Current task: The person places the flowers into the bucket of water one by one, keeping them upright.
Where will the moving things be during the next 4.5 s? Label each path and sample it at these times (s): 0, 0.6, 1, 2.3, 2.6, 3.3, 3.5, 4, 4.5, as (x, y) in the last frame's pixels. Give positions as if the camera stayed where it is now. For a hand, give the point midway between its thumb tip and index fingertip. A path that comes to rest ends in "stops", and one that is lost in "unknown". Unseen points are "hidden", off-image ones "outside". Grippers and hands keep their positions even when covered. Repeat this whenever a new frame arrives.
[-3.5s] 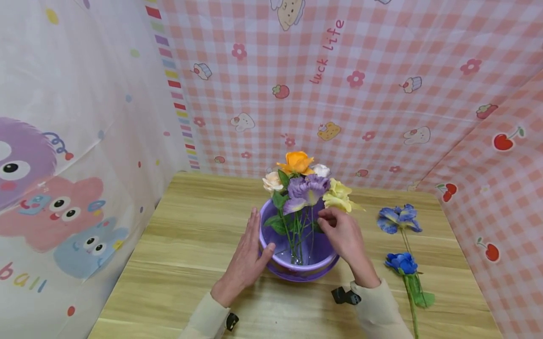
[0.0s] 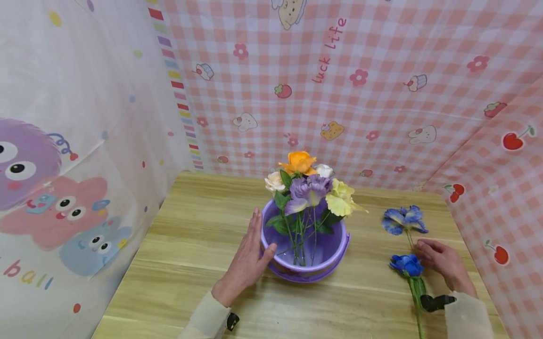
blue iris flower: (406, 222) (406, 222) (404, 222) (426, 192) (422, 186) (409, 169) (397, 163) (360, 153) (328, 150)
right hand: (410, 238) (408, 242) (407, 243) (413, 222) (407, 217) (391, 206) (382, 201) (353, 196) (325, 194)

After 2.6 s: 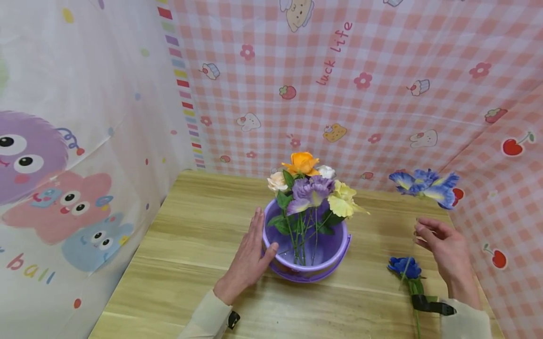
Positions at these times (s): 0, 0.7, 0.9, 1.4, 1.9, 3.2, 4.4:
blue iris flower: (424, 188) (412, 171) (401, 165) (365, 154) (334, 151) (270, 186) (257, 196)
right hand: (408, 219) (393, 208) (384, 203) (355, 197) (329, 194) (282, 215) (281, 220)

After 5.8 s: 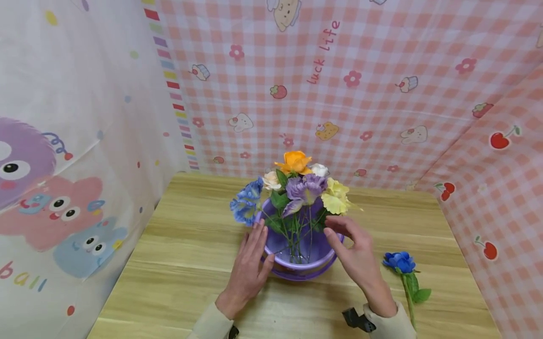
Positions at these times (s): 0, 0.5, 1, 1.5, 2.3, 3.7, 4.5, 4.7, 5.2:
blue rose with green leaves: (400, 266) (400, 266) (400, 266) (400, 266) (401, 265) (384, 235) (383, 235) (383, 236) (390, 207)
right hand: (322, 223) (362, 228) (395, 240) (408, 259) (404, 274) (395, 255) (379, 268) (377, 268) (388, 250)

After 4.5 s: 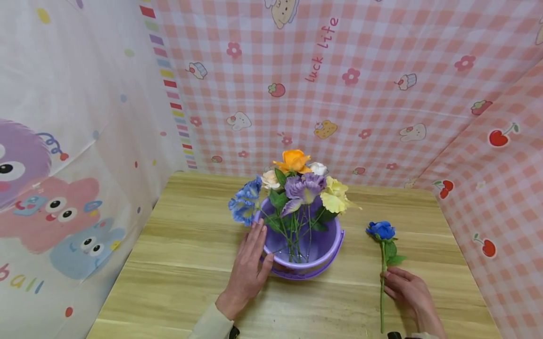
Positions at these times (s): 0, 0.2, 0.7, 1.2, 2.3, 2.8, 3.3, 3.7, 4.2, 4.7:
blue rose with green leaves: (382, 234) (382, 234) (389, 206) (391, 187) (362, 137) (331, 138) (298, 163) (277, 177) (272, 187) (263, 207)
right hand: (379, 267) (376, 266) (387, 249) (386, 231) (340, 195) (314, 192) (296, 213) (289, 220) (288, 225) (291, 226)

